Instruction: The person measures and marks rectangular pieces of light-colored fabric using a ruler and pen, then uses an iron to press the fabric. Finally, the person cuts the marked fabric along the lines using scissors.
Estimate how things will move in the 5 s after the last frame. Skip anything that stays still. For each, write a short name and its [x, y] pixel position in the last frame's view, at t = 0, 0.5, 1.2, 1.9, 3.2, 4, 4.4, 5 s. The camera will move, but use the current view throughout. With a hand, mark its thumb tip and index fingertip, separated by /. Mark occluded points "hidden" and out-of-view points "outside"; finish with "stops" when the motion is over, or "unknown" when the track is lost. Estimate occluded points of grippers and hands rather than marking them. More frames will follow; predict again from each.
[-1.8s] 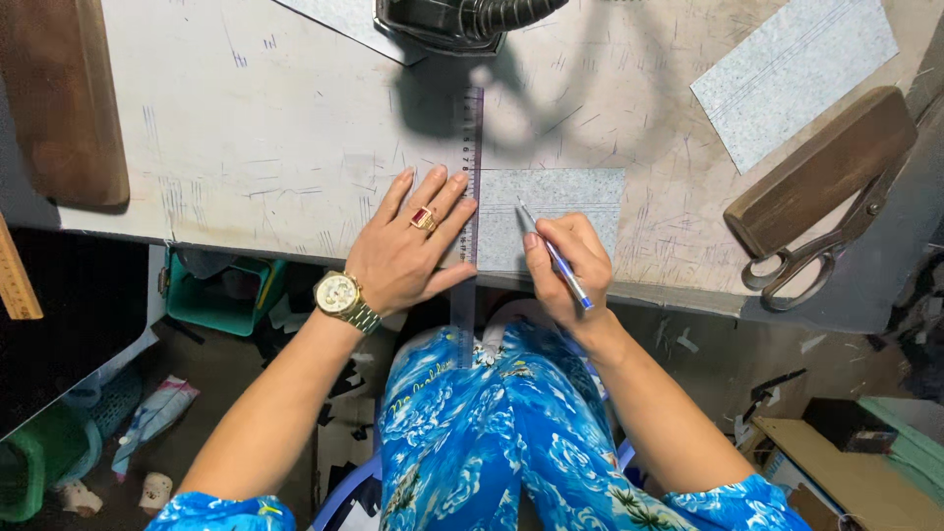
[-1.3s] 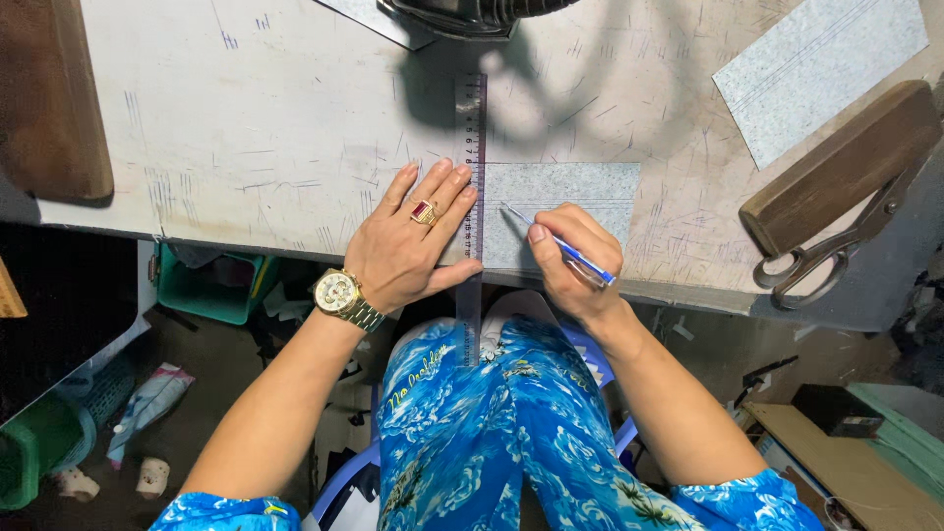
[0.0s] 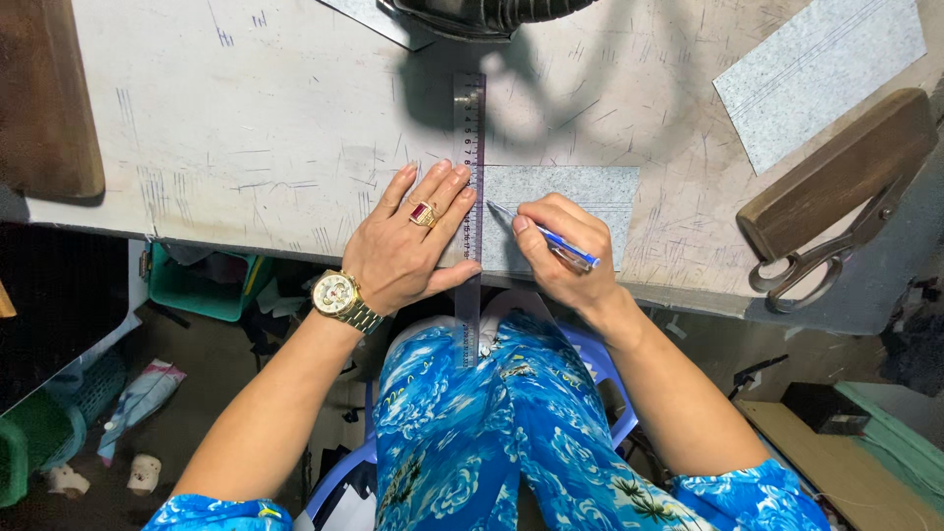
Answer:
clear plastic ruler: [468, 221] [467, 221] [451, 211] [452, 190] [458, 194] [584, 226] [592, 221] [591, 219]
blue ballpoint pen: [544, 236] [534, 231] [613, 276] [667, 271] [697, 239] [728, 241] [723, 224] [721, 221]
left hand: [486, 264]/[477, 188] [487, 264]/[477, 188] [443, 238]/[469, 200] [534, 247]/[528, 191] [548, 246]/[551, 198] [601, 237]/[603, 188] [616, 240]/[622, 174] [617, 239]/[623, 174]
right hand: [513, 214]/[506, 215] [506, 213]/[497, 213] [576, 251]/[567, 247] [635, 239]/[629, 234] [672, 212]/[656, 219] [700, 217]/[682, 222] [691, 203]/[674, 209] [689, 199]/[671, 205]

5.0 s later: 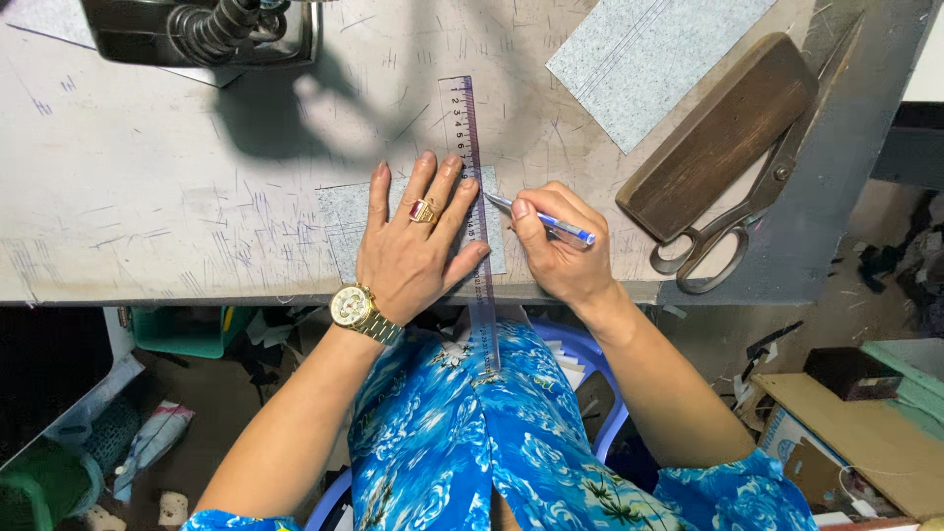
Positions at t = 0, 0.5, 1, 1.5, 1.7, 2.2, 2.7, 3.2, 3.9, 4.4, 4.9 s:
clear plastic ruler: [472, 224] [473, 228] [475, 232] [389, 247] [249, 251] [160, 240] stops
blue ballpoint pen: [540, 218] [544, 256] [538, 239] [576, 239] [475, 282] [608, 107] [559, 240] [601, 69] [608, 8] stops
small light-blue fabric rectangle: [411, 230] [411, 230] [411, 230] [411, 230] [411, 230] [411, 230] [572, 239] [605, 105] [528, 75] stops
small light-blue fabric rectangle: [656, 53] [656, 53] [656, 53] [656, 53] [656, 53] [679, 23] [557, 16] [399, 237] [363, 216] stops
large light-blue fabric square: [77, 27] [77, 27] [77, 27] [77, 27] [77, 27] [77, 27] [77, 27] [77, 27] [77, 27] [77, 27] outside
steam iron with black handle: [204, 30] [204, 30] [204, 30] [204, 30] [204, 30] [204, 30] [204, 30] [204, 30] outside outside outside
left hand: [489, 244]/[477, 176] [491, 242]/[477, 177] [489, 245]/[476, 182] [398, 267]/[395, 217] [248, 266]/[270, 231] [487, 301]/[496, 265] [539, 150]/[536, 90] [377, 315]/[366, 284] outside [216, 59]/[217, 9] outside
right hand: [512, 198]/[502, 206] [505, 249]/[494, 255] [505, 226]/[500, 244] [551, 229]/[536, 213] [450, 271]/[434, 238] [598, 111]/[604, 73] [546, 239]/[545, 221] [574, 82]/[601, 40] outside outside outside

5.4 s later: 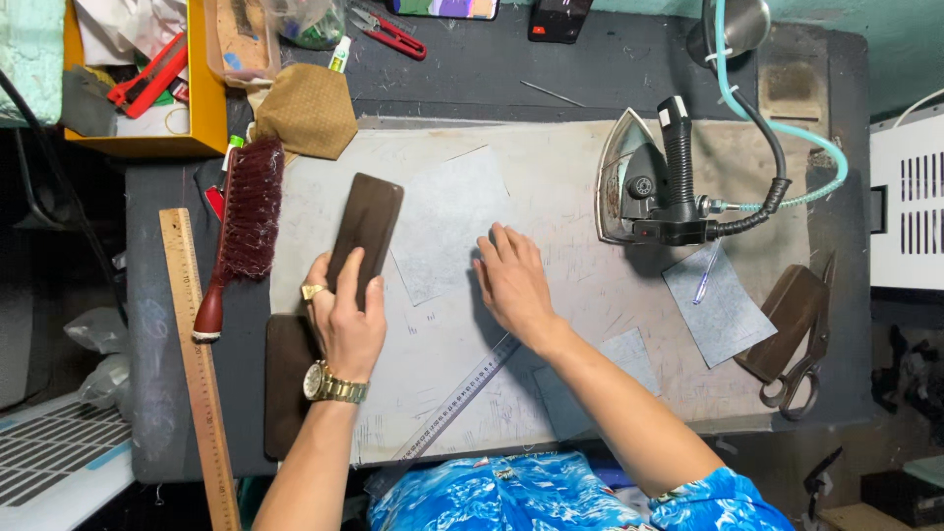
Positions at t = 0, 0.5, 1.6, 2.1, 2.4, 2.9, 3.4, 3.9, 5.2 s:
clear plastic ruler: [447, 412] [447, 412] [447, 412] [447, 412] [447, 412] [447, 412] [443, 410] [416, 427] [533, 372]
blue ballpoint pen: [708, 270] [708, 270] [708, 270] [708, 270] [708, 270] [708, 270] [701, 267] [705, 385] [650, 442]
large light-blue fabric square: [450, 224] [469, 264] stops
steam iron with black handle: [652, 178] [645, 179] [474, 212] [469, 204] [463, 203] [453, 213] [453, 213] [453, 213] hidden
dark wooden block: [363, 239] [431, 295] [438, 311] [439, 297] [427, 279] [405, 297] stops
left hand: [379, 279]/[360, 251] [429, 328]/[430, 304] [419, 336]/[433, 318] [412, 325]/[432, 296] [417, 307]/[423, 283] [552, 397]/[562, 383] [496, 397]/[486, 378] [454, 429]/[439, 430] [550, 376]/[548, 370]
right hand: [481, 271]/[487, 248] [637, 145]/[691, 116] [427, 233]/[456, 212] [415, 214]/[441, 196] [424, 210]/[433, 175] [680, 364]/[678, 353] [698, 257]/[710, 251] [689, 383]/[690, 359] [618, 424]/[616, 419]

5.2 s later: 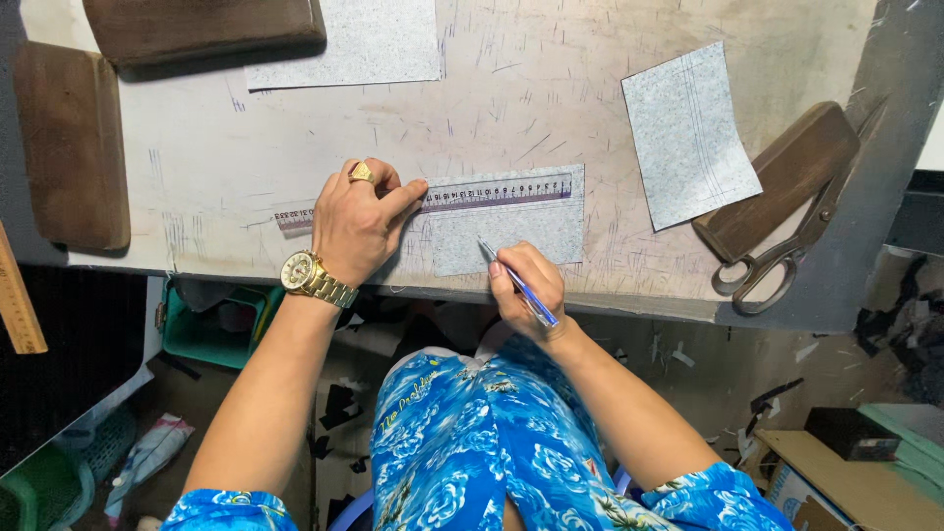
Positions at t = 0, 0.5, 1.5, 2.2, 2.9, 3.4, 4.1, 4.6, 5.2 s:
clear plastic ruler: [425, 202] [422, 202] [416, 217] [438, 217] [436, 215] [436, 215] [436, 216] [435, 216] [414, 216]
blue ballpoint pen: [518, 285] [519, 281] [512, 281] [527, 255] [511, 233] [489, 220] [482, 217] [480, 229] [588, 288]
left hand: [423, 194]/[425, 187] [417, 193]/[423, 186] [412, 220]/[407, 220] [453, 269]/[436, 200] [451, 263]/[432, 196] [450, 263]/[431, 196] [450, 264]/[432, 196] [450, 261]/[431, 194] [400, 236]/[438, 215]
right hand: [486, 259]/[486, 253] [486, 257]/[487, 252] [483, 258]/[484, 252] [500, 241]/[495, 233] [484, 217]/[480, 220] [464, 212]/[458, 215] [457, 208]/[453, 210] [460, 225]/[453, 227] [558, 266]/[551, 264]

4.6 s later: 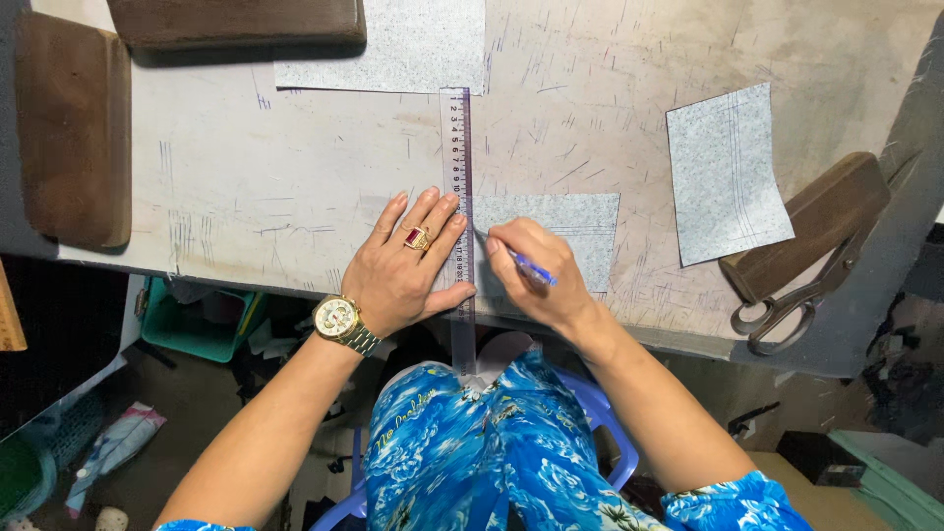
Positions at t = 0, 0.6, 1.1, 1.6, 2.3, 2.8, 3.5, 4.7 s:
clear plastic ruler: [460, 233] [441, 237] [441, 228] [449, 229] [456, 226] [456, 227] [463, 225] [595, 255]
blue ballpoint pen: [516, 257] [626, 327] [653, 316] [671, 290] [680, 276] [681, 265] [676, 252] [689, 247]
left hand: [479, 285]/[467, 214] [425, 253]/[467, 234] [529, 270]/[507, 221] [532, 276]/[518, 227] [536, 273]/[525, 228] [535, 272]/[528, 227] [539, 265]/[534, 226] [600, 276]/[597, 210]
right hand: [493, 249]/[484, 249] [592, 299]/[584, 296] [623, 293]/[613, 290] [639, 268]/[633, 267] [652, 253]/[639, 255] [656, 242]/[644, 245] [642, 228]/[629, 239] [651, 226]/[639, 235]

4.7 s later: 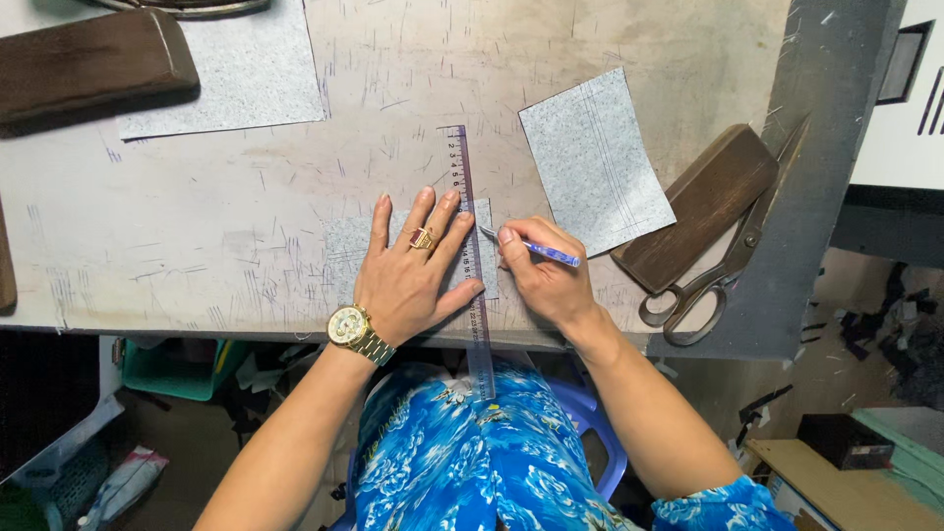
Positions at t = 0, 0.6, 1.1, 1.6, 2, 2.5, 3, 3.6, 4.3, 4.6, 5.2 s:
clear plastic ruler: [468, 263] [468, 261] [469, 260] [469, 261] [437, 271] [203, 299] outside outside stops
blue ballpoint pen: [531, 246] [526, 241] [526, 240] [521, 256] [589, 307] [538, 306] [360, 205] [350, 238] stops
steam iron with black handle: [207, 7] [207, 7] [207, 7] [207, 7] [207, 7] [207, 7] [207, 7] outside outside outside [267, 25]
dark wooden block: [91, 69] [91, 69] [91, 69] [91, 69] [91, 69] [91, 69] [91, 69] [113, 77] outside [141, 49] [136, 133]
left hand: [481, 283]/[470, 217] [482, 283]/[471, 214] [482, 283]/[471, 214] [484, 281]/[471, 212] [452, 292]/[460, 256] [226, 338]/[199, 302] outside [25, 117]/outside outside [49, 81]/[37, 31] [31, 155]/[4, 109]
right hand: [501, 229]/[494, 238] [498, 224]/[490, 236] [497, 223]/[490, 233] [494, 240]/[486, 252] [561, 284]/[548, 292] [516, 285]/[517, 274] [376, 205]/[350, 179] outside outside outside outside

